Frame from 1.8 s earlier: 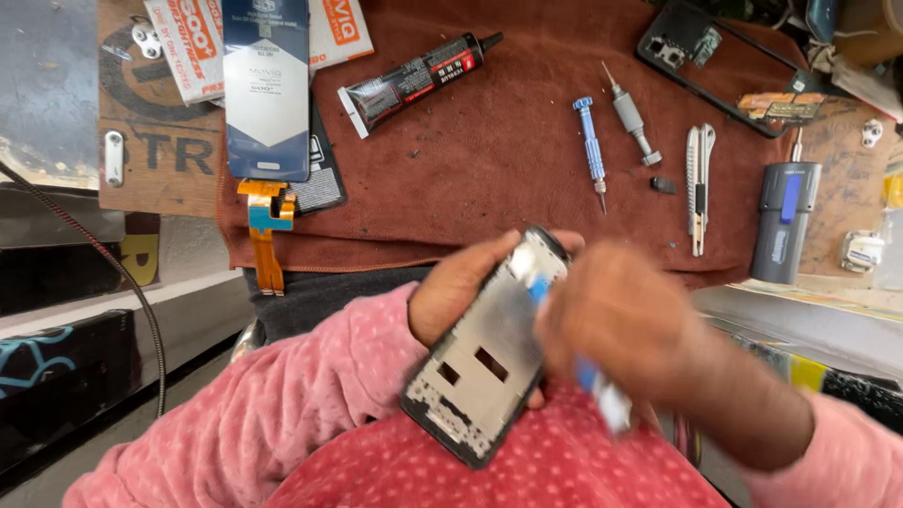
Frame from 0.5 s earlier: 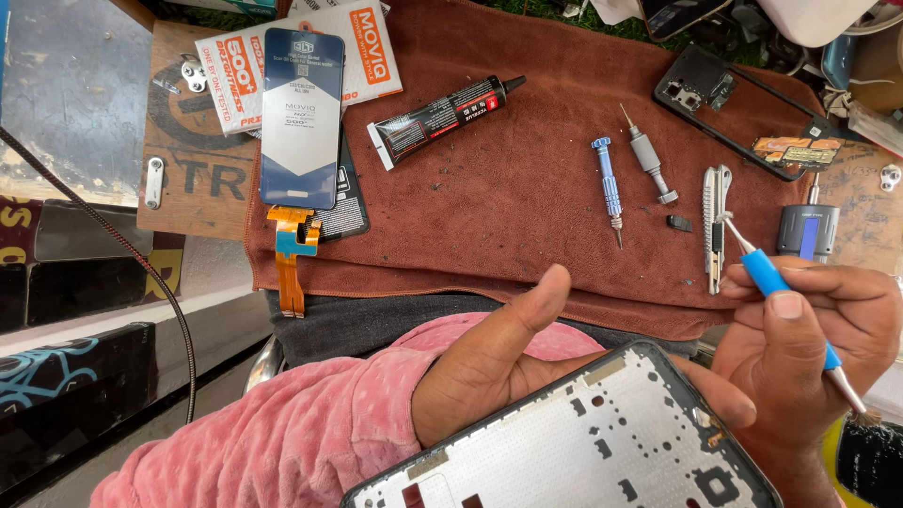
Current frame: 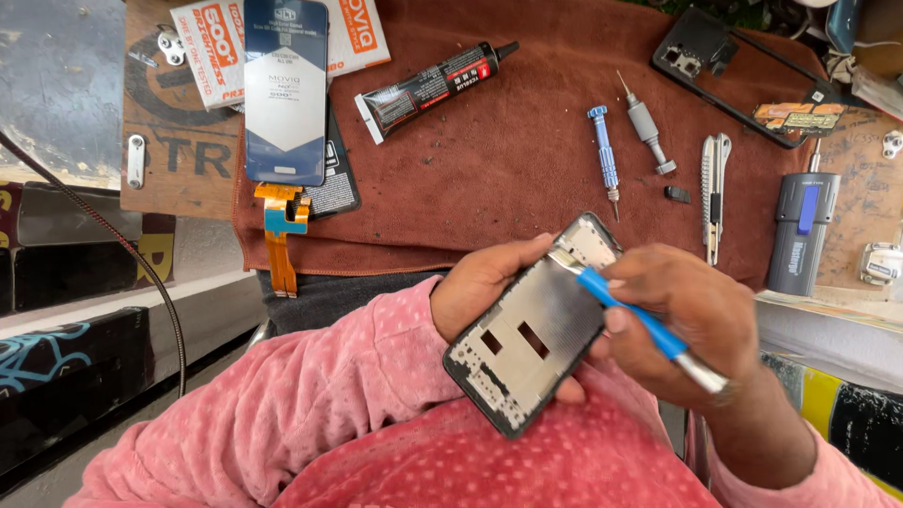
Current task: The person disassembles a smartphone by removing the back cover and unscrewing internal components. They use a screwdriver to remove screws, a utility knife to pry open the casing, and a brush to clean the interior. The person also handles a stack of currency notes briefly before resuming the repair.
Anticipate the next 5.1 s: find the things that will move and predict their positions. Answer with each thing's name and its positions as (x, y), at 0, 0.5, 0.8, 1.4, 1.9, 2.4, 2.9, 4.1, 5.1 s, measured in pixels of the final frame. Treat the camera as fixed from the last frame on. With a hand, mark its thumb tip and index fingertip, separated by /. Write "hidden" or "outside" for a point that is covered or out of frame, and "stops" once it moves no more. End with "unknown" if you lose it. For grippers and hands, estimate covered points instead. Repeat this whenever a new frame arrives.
smartphone frame with silver inner plate: (536, 325) (519, 303) (533, 307) (538, 297) (539, 292) (644, 307) (631, 305) (530, 180) (515, 186)
blue-handled cleaning brush: (638, 319) (605, 312) (595, 321) (605, 311) (577, 358) (686, 243) (764, 160) hidden (718, 200)
silver utility knife: (714, 196) (714, 196) (714, 196) (714, 196) (714, 196) hidden hidden (759, 195) (517, 186)
left hand: (537, 246)/(593, 299) (520, 233)/(577, 260) (515, 233)/(576, 280) (529, 228)/(583, 258) (527, 223)/(583, 246) (497, 167)/(665, 209) (524, 203)/(645, 203) (478, 235)/(476, 134) (463, 254)/(432, 159)
right hand: (599, 327)/(612, 306) (565, 337)/(566, 316) (570, 321)/(578, 299) (603, 324)/(599, 305) (555, 344)/(548, 338) (588, 317)/(580, 279) (672, 304)/(695, 258) (772, 184)/(774, 183) (493, 191)/(491, 165)

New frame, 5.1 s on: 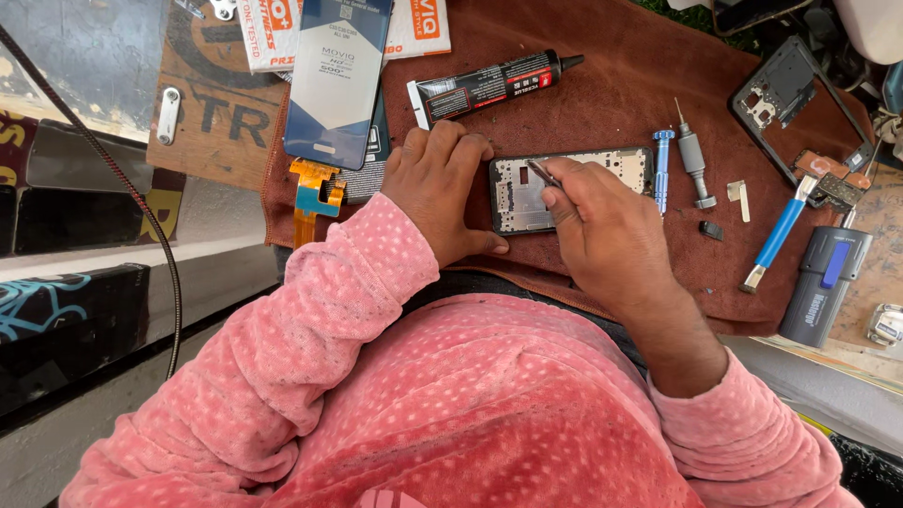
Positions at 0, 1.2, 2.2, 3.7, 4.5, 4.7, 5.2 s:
smartphone frame with silver inner plate: (564, 190) (582, 189) stops
silver utility knife: (567, 190) (561, 188) (561, 185) (571, 176) (572, 183) (578, 186) (581, 174)
left hand: (497, 252)/(485, 150) (510, 249)/(497, 153) stops
right hand: (547, 192)/(548, 166) (545, 185)/(546, 162) (547, 194)/(541, 159) (554, 184)/(531, 154) (545, 177)/(524, 160) (547, 184)/(526, 173) (548, 181)/(525, 155)

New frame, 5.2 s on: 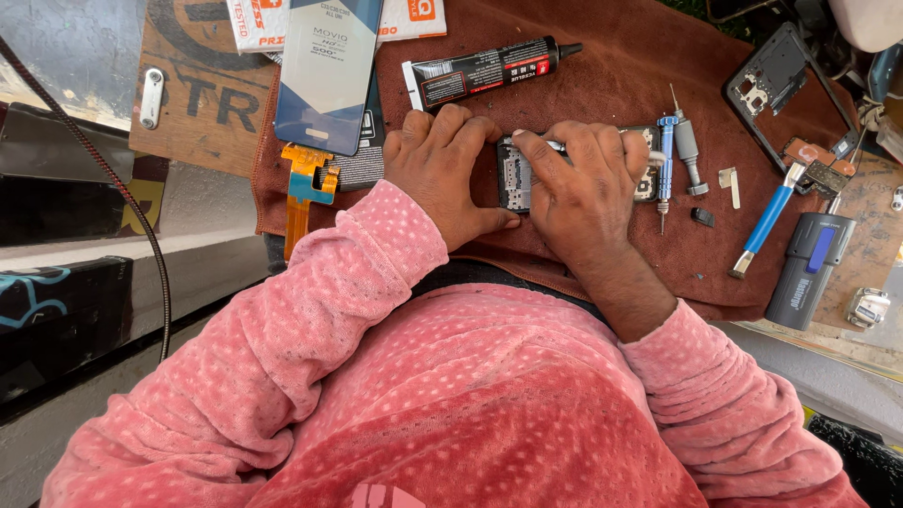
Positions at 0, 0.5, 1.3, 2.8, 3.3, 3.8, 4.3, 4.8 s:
silver utility knife: (578, 151) (591, 157) (585, 152) (580, 166) (583, 172) (587, 178) (588, 204) (586, 180)
right hand: (543, 162)/(520, 135) (521, 159)/(518, 151) (511, 157)/(514, 153) (510, 163)/(517, 155) (512, 165)/(518, 155) (515, 178)/(515, 172) (525, 205)/(517, 203) (534, 173)/(541, 166)

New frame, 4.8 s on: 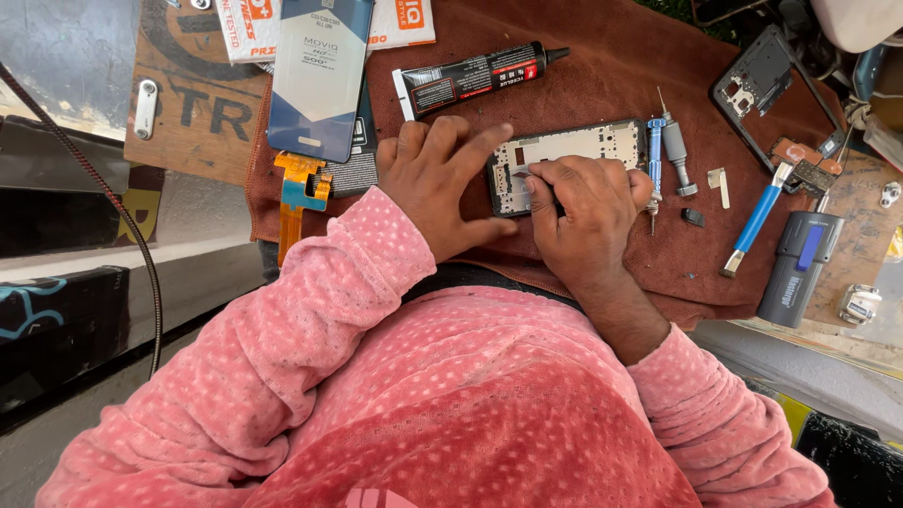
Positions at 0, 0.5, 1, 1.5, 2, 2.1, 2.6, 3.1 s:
silver utility knife: (578, 183) (583, 179) (578, 174) (575, 176) (581, 189) (580, 192) (580, 206) (579, 198)
left hand: (500, 230)/(496, 138) (507, 232)/(473, 201) (499, 225)/(491, 138) stops
right hand: (526, 178)/(534, 170) (526, 176)/(534, 169) (506, 173)/(513, 165) (508, 174)/(513, 164) (516, 194)/(506, 186) (518, 197)/(506, 188) (524, 205)/(509, 203) (527, 202)/(508, 196)

